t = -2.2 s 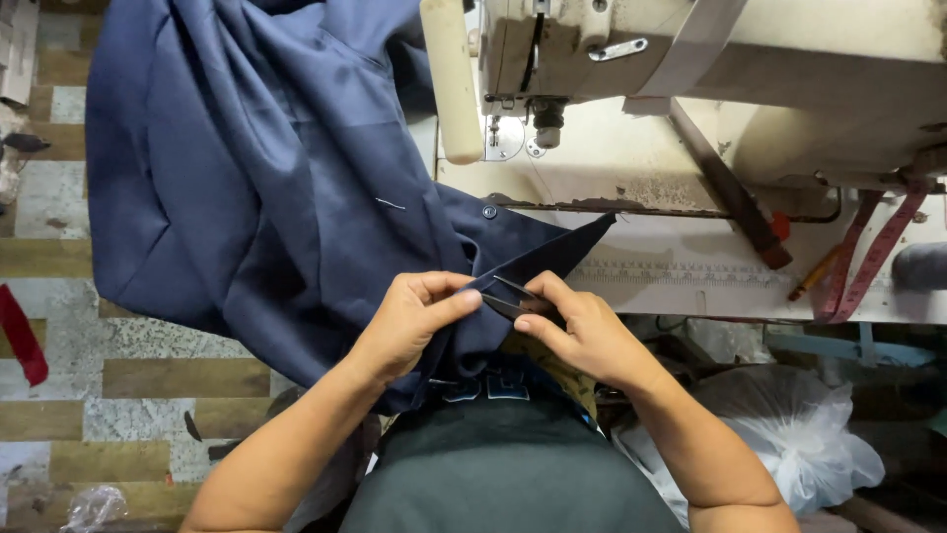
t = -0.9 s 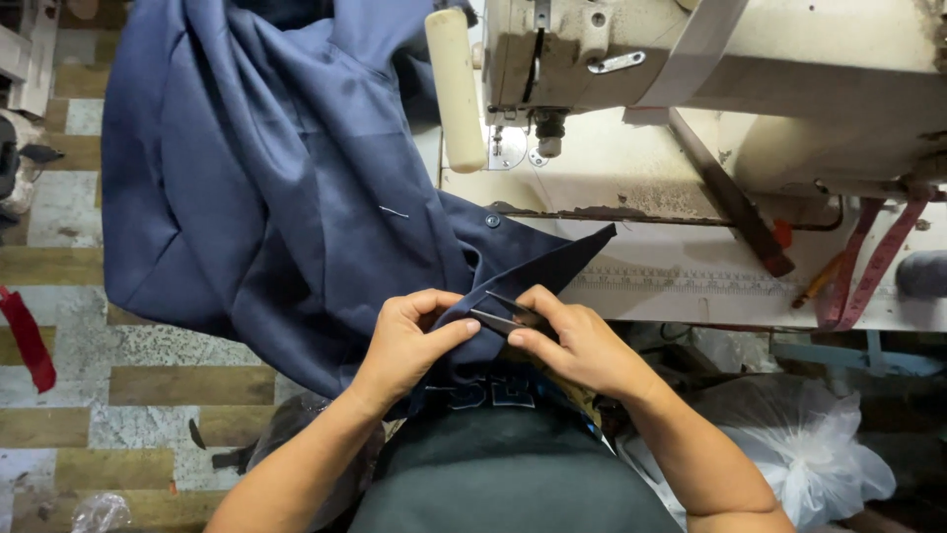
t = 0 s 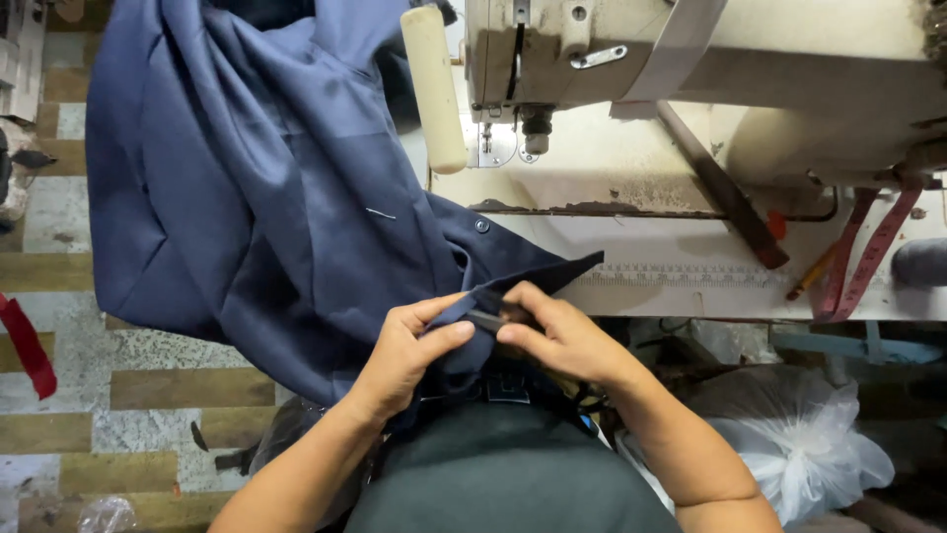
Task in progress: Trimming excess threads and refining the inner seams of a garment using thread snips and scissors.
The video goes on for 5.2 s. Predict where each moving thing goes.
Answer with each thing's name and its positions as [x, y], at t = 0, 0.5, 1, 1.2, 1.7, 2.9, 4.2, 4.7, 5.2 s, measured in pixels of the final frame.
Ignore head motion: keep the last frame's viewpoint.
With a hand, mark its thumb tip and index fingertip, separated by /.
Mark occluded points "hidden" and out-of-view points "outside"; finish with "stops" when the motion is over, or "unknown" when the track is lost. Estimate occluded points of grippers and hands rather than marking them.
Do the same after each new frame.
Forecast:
black tailor's scissors: [515, 321] [546, 288] [533, 330] [527, 326] [519, 326] [517, 321] [521, 314] [522, 315] [531, 312]
left hand: [470, 327]/[475, 299] [451, 343]/[464, 311] [479, 322]/[474, 310] [482, 332]/[472, 313] [480, 331]/[479, 310] [480, 326]/[483, 301] [456, 333]/[466, 309] [471, 331]/[479, 299] [486, 319]/[487, 291]
right hand: [503, 326]/[503, 312] [539, 296]/[533, 289] [524, 339]/[524, 328] [517, 338]/[517, 324] [504, 337]/[506, 322] [505, 330]/[507, 316] [510, 324]/[510, 318] [510, 319]/[508, 311] [514, 319]/[516, 306]

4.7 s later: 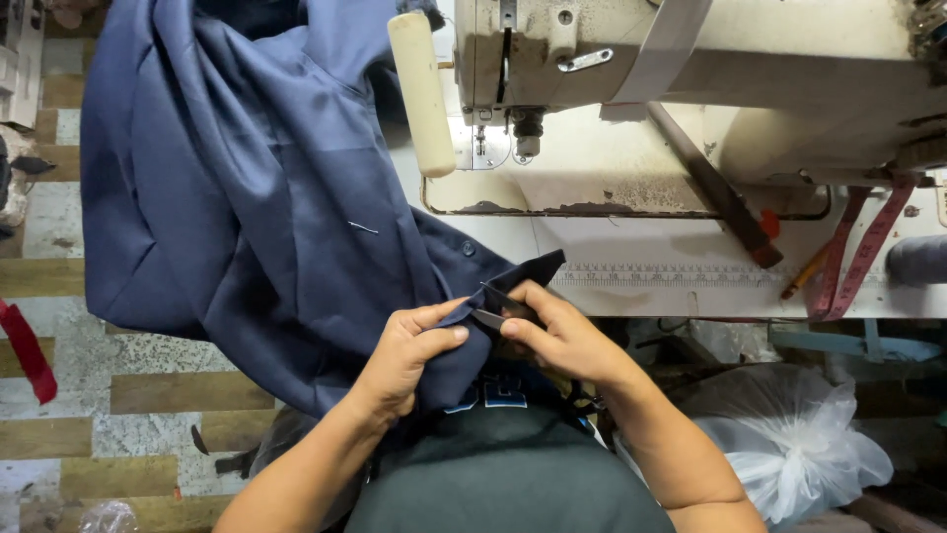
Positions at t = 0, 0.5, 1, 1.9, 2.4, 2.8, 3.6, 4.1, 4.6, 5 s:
left hand: [467, 333]/[475, 300] [481, 320]/[483, 293] [468, 330]/[480, 296] [478, 317]/[483, 289] [485, 317]/[487, 288] [485, 324]/[482, 295] [467, 337]/[480, 297] [480, 311]/[481, 286] stops

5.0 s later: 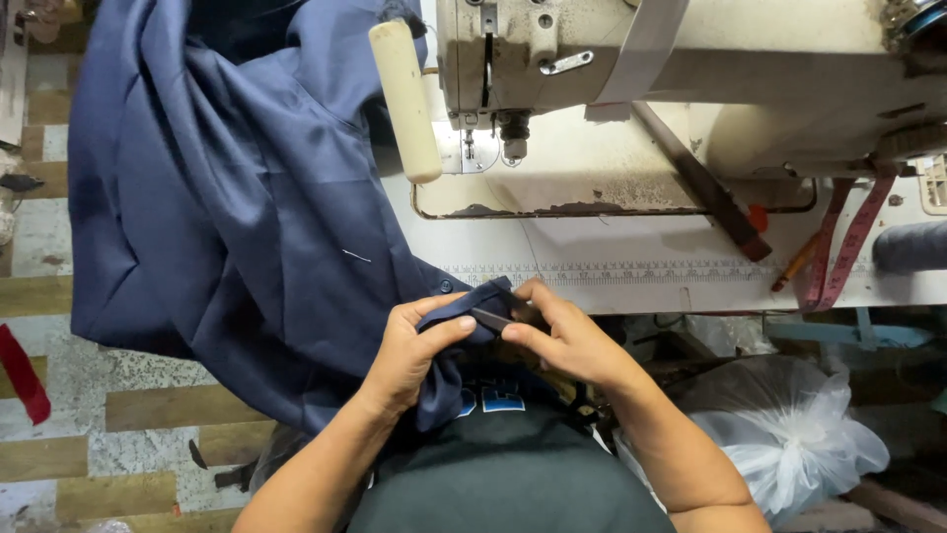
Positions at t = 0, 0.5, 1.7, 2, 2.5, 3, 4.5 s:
black tailor's scissors: [521, 318] [525, 308] [533, 324] [534, 321] [532, 319] [554, 294] [612, 248]
left hand: [475, 321]/[475, 294] [477, 329]/[480, 305] [495, 323]/[492, 306] [489, 328]/[492, 308] [486, 326]/[497, 301] [480, 311]/[482, 302] [413, 227]/[418, 229]
right hand: [507, 329]/[514, 312] [512, 321]/[514, 309] [516, 329]/[519, 319] [520, 328]/[520, 318] [517, 327]/[515, 323] [543, 305]/[543, 293] [432, 256]/[437, 264]

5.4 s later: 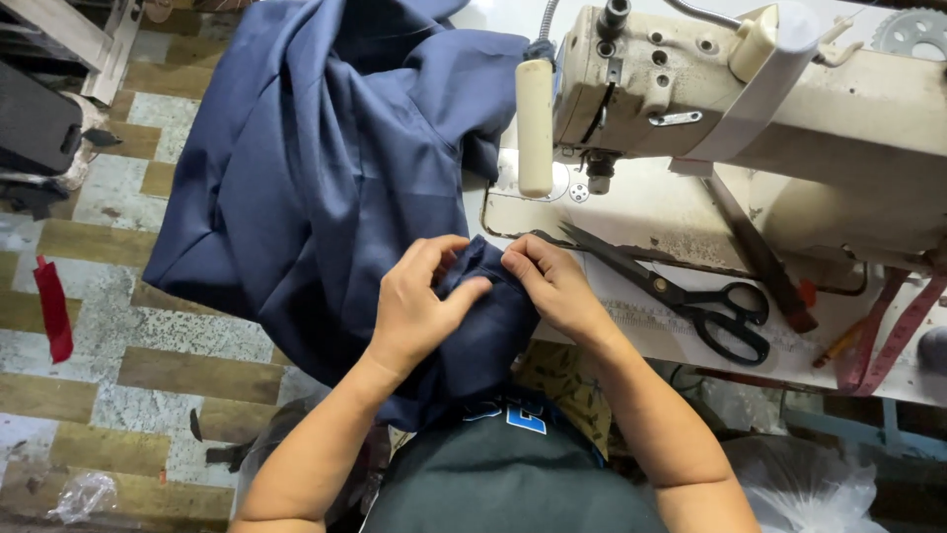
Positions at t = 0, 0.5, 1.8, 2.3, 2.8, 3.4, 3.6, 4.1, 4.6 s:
navy blue garment: [343, 215] [350, 217] [349, 220] [350, 210] [354, 219] [357, 211] [351, 222] [369, 232] [348, 223]
left hand: [487, 279]/[465, 244] [463, 326]/[476, 300] [497, 295]/[480, 281] [502, 274]/[484, 273] [522, 308]/[530, 293] [531, 316]/[533, 308] [531, 314]/[538, 302] [278, 369]/[248, 357] [453, 310]/[462, 297]
right hand: [506, 251]/[503, 266] [591, 228]/[572, 236] [524, 305]/[514, 286] [541, 298]/[541, 265] [553, 291]/[535, 289] [538, 310]/[541, 308] [552, 296]/[554, 294] [682, 276]/[700, 277] [478, 374]/[487, 357]

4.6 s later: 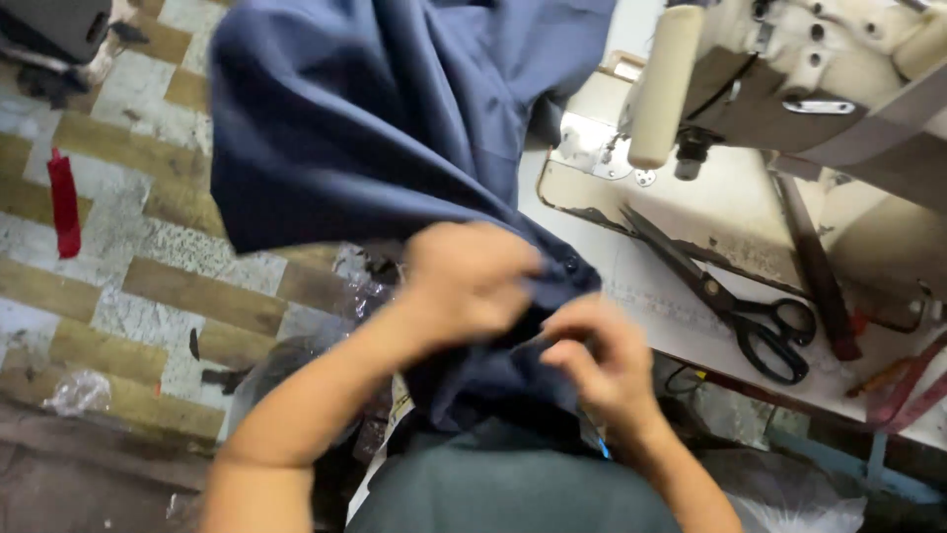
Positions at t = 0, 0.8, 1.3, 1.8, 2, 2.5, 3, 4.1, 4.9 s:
navy blue garment: [422, 163] [409, 167] [454, 174] [434, 163] [412, 154] [371, 156] [367, 138] [356, 133] [351, 125]
black tailor's scissors: [719, 293] [719, 293] [719, 293] [719, 293] [719, 293] [719, 293] [719, 293] [537, 238] [535, 237]
left hand: [515, 277]/[529, 265] [192, 243]/[207, 244] [558, 313]/[565, 276] [553, 225]/[573, 169] [500, 184]/[502, 166] [466, 155]/[467, 142] [469, 169]/[475, 165] [489, 188]/[497, 185] [498, 213]/[498, 198]
right hand: [529, 348]/[541, 332] [534, 277]/[529, 263] [617, 290]/[628, 260] [543, 284]/[544, 255] [510, 297]/[515, 233] [516, 227]/[520, 233] [525, 230]/[532, 229] [516, 223]/[518, 230] [518, 221]/[517, 229]

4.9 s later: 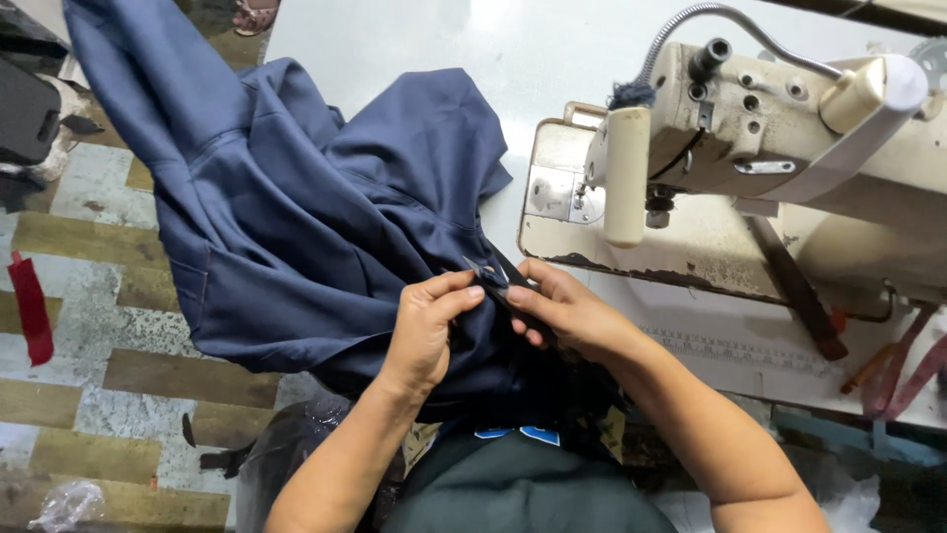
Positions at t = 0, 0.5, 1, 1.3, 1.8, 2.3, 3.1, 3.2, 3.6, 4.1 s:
navy blue garment: [333, 230] [340, 231] [347, 238] [348, 233] [354, 239] [350, 242] [360, 229] [353, 229] [390, 247] [366, 256]
black tailor's scissors: [525, 299] [568, 287] [656, 256] stops
left hand: [488, 288]/[485, 273] [469, 284]/[471, 272] [476, 269]/[480, 275] [498, 280]/[507, 269] [492, 281]/[493, 282] [488, 277]/[491, 285] [502, 279]/[509, 287] [509, 284]/[519, 293] [523, 292]/[533, 297] [518, 282]/[530, 275]
right hand: [508, 292]/[508, 296] [539, 278]/[540, 273] [597, 252]/[586, 232] [563, 268]/[552, 250] [525, 298]/[517, 299] [515, 293]/[514, 292] [512, 289]/[518, 286] [518, 297]/[524, 294] [563, 299]/[559, 301] [560, 316]/[567, 298]

